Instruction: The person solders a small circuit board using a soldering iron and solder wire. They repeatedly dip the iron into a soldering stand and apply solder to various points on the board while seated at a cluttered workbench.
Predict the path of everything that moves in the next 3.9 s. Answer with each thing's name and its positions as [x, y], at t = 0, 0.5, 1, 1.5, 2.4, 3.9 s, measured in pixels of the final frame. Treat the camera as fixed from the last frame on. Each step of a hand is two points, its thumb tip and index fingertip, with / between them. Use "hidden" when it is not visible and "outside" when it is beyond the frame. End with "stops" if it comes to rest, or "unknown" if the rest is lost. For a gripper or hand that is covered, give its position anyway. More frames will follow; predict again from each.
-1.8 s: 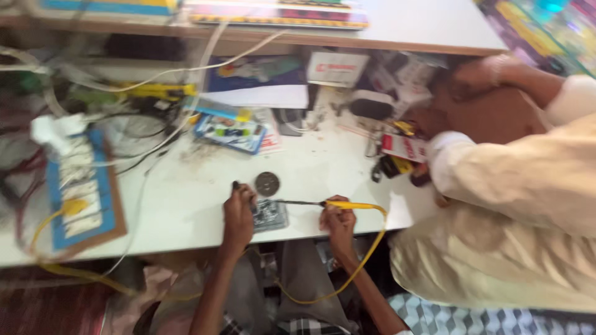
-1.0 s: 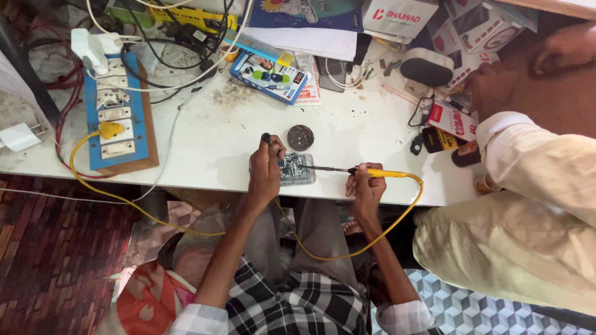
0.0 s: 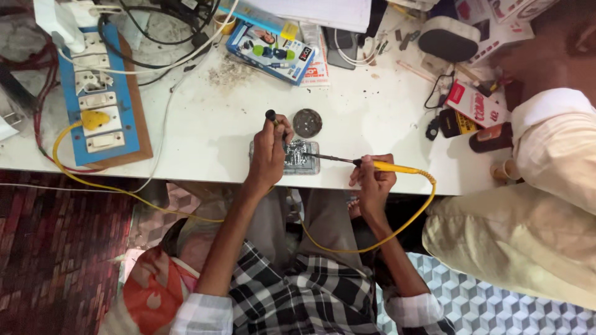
yellow soldering iron: [367, 164] [378, 161] [368, 164] [368, 166] [357, 139] [371, 164]
right hand: [368, 162]/[368, 167] [384, 154]/[383, 163] [372, 156]/[372, 165] [373, 153]/[373, 164] [355, 131]/[358, 139] [381, 155]/[373, 161]

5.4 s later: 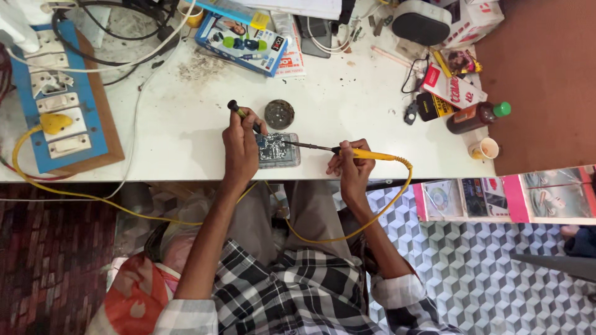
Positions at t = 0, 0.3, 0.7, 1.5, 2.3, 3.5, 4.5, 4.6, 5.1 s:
yellow soldering iron: [345, 152] [344, 149] [345, 152] [345, 153] [347, 153] [340, 161] [341, 162] stops
small black and green screwdriver: [245, 116] [242, 115] [245, 116] [245, 116] [248, 115] [247, 124] [249, 130] [249, 132] [244, 134]
left hand: [249, 114]/[255, 119] [248, 114]/[254, 119] [250, 112]/[256, 118] [250, 113]/[255, 117] [252, 118]/[254, 120] [253, 126]/[254, 127] [253, 129]/[255, 132] [254, 129]/[256, 133] [248, 132]/[250, 135]
right hand: [346, 142]/[343, 151] [344, 142]/[343, 151] [348, 141]/[345, 149] [348, 142]/[345, 153] [346, 147]/[344, 156] [339, 151]/[342, 161] [339, 153]/[341, 162] [340, 153]/[342, 162] [333, 156]/[334, 165]

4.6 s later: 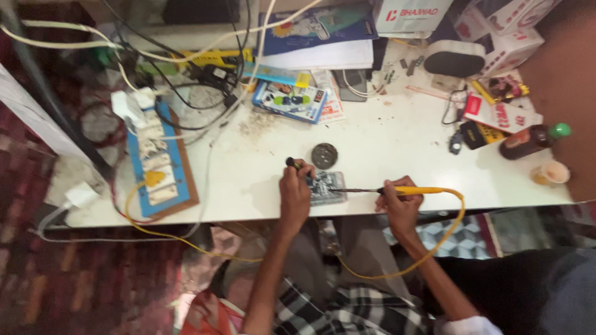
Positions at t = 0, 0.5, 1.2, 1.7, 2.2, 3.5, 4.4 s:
yellow soldering iron: [388, 191] [386, 194] [386, 188] [385, 188] [391, 183] [372, 165] [389, 181]
right hand: [387, 181]/[389, 189] [380, 185]/[382, 193] [386, 178]/[388, 186] [383, 180]/[385, 188] [391, 173]/[390, 183] [364, 157]/[366, 160] [391, 172]/[388, 180]

